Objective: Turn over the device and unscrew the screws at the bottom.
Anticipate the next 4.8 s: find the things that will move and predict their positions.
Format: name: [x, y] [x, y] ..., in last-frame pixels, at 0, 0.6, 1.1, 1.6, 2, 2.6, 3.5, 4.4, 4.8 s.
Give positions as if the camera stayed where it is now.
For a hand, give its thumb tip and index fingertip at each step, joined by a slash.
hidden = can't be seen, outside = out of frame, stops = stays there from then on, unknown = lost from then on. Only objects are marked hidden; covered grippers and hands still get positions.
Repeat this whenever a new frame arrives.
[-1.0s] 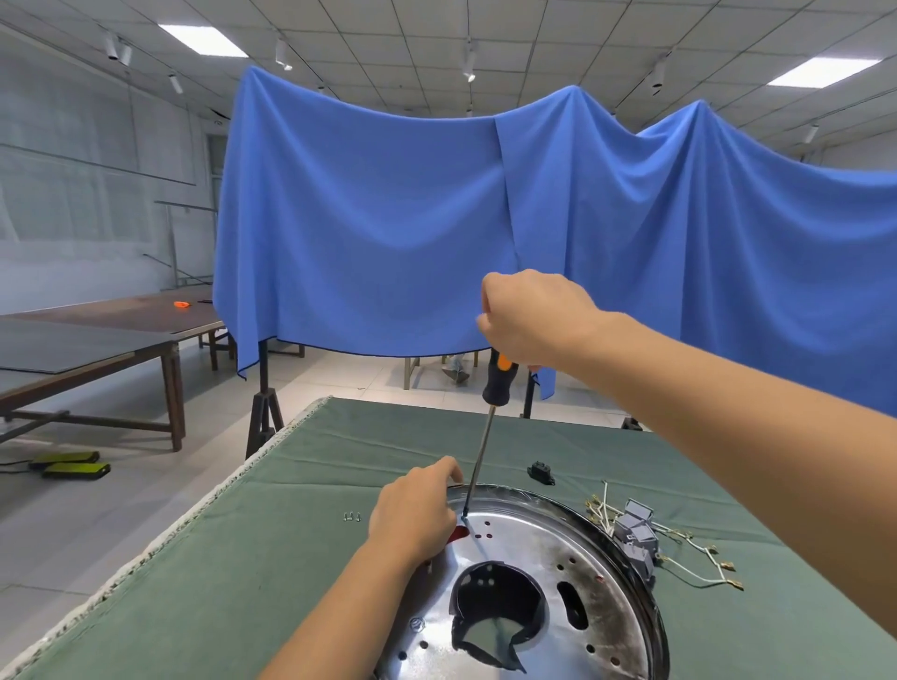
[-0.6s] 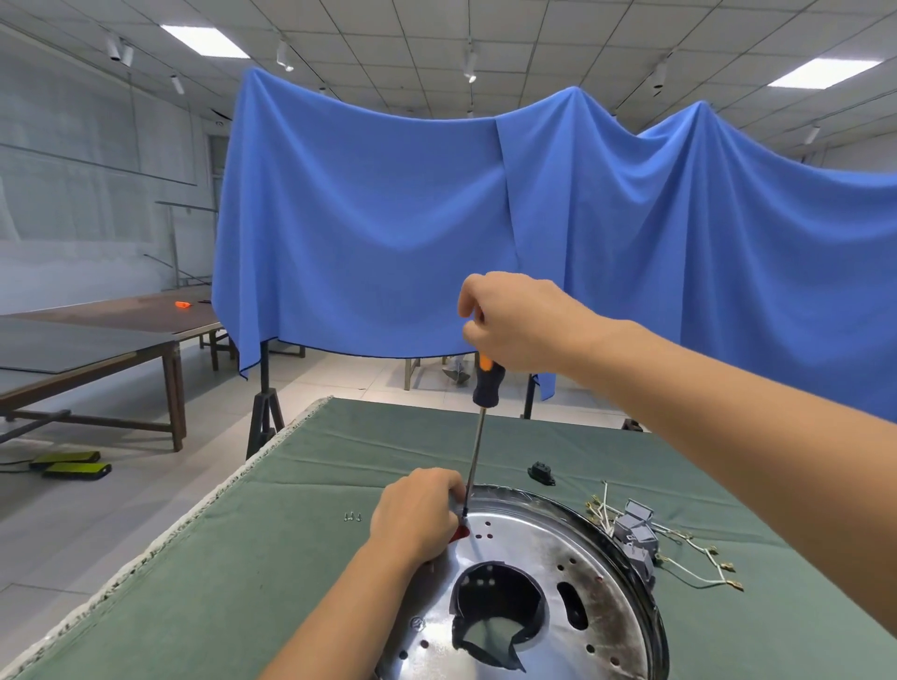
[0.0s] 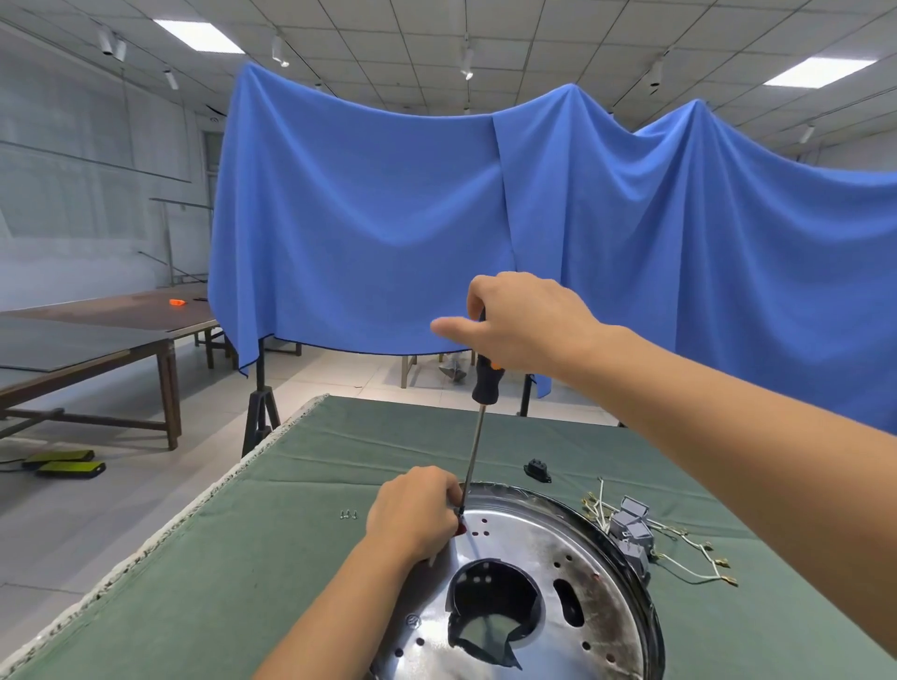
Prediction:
screwdriver with black and orange handle: [484, 402] [480, 400] [483, 401] [493, 387] [509, 358] [492, 467] [473, 483] stops
round metal plate with black rim: [514, 600] [515, 600] [515, 599] [515, 597] [516, 594] [511, 596] [493, 601] [506, 621] [510, 613]
left hand: [449, 508]/[463, 495] [448, 510]/[457, 507] [458, 507]/[456, 504] [463, 505]/[461, 504] [457, 501]/[467, 502] [460, 501]/[461, 498] [386, 429]/[388, 453] [336, 489]/[339, 504] [319, 493]/[322, 509]
right hand: [446, 316]/[478, 314] [466, 328]/[469, 307] [456, 318]/[483, 313] [482, 298]/[497, 277] [514, 286]/[523, 271] [487, 462]/[509, 450] [486, 524]/[491, 494] [480, 526]/[492, 495] [479, 526]/[491, 494]

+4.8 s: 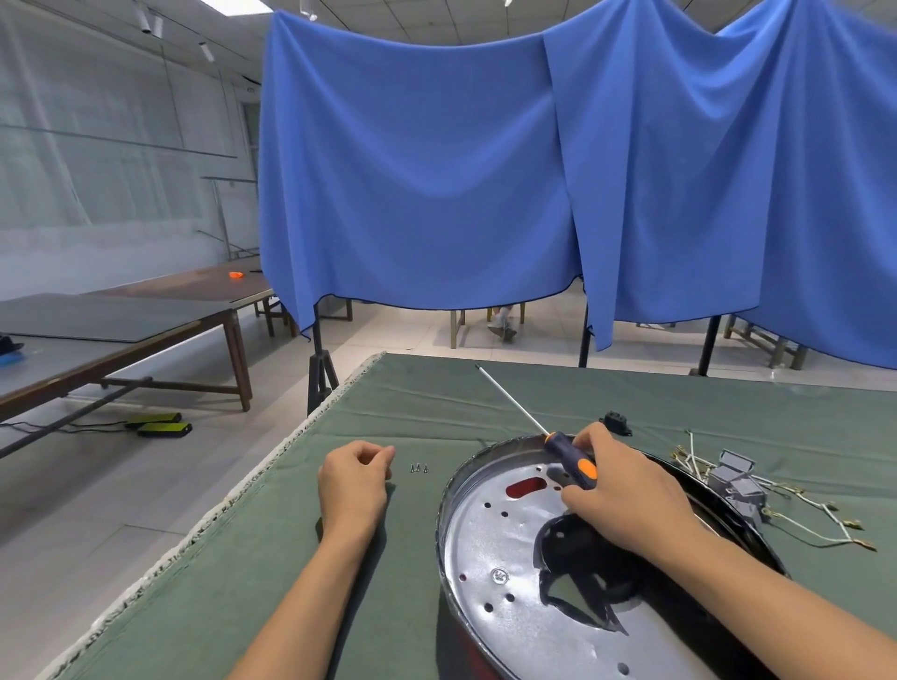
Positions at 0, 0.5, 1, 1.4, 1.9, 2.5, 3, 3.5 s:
screwdriver with black and orange handle: [548, 436] [548, 435] [547, 435] [627, 391] [665, 421] [685, 523] [760, 534] [761, 582]
round metal plate with black rim: [603, 572] [602, 571] [606, 574] [608, 576] [598, 482] [864, 590] outside outside
red plastic ring base: [577, 628] [577, 628] [577, 628] [577, 628] [577, 628] [577, 628] [608, 613] [476, 571]
left hand: [387, 447]/[392, 462] [404, 450]/[405, 458] [430, 444]/[441, 457] [464, 459]/[473, 474] [466, 441]/[473, 455] [654, 517]/[673, 514] outside [602, 651]/[552, 657]
right hand: [561, 480]/[573, 447] [561, 478]/[572, 449] [552, 463]/[568, 453] [640, 429]/[657, 428] [672, 451]/[712, 470] [713, 617]/[727, 572] [830, 622]/[818, 581] [803, 618]/[822, 611]

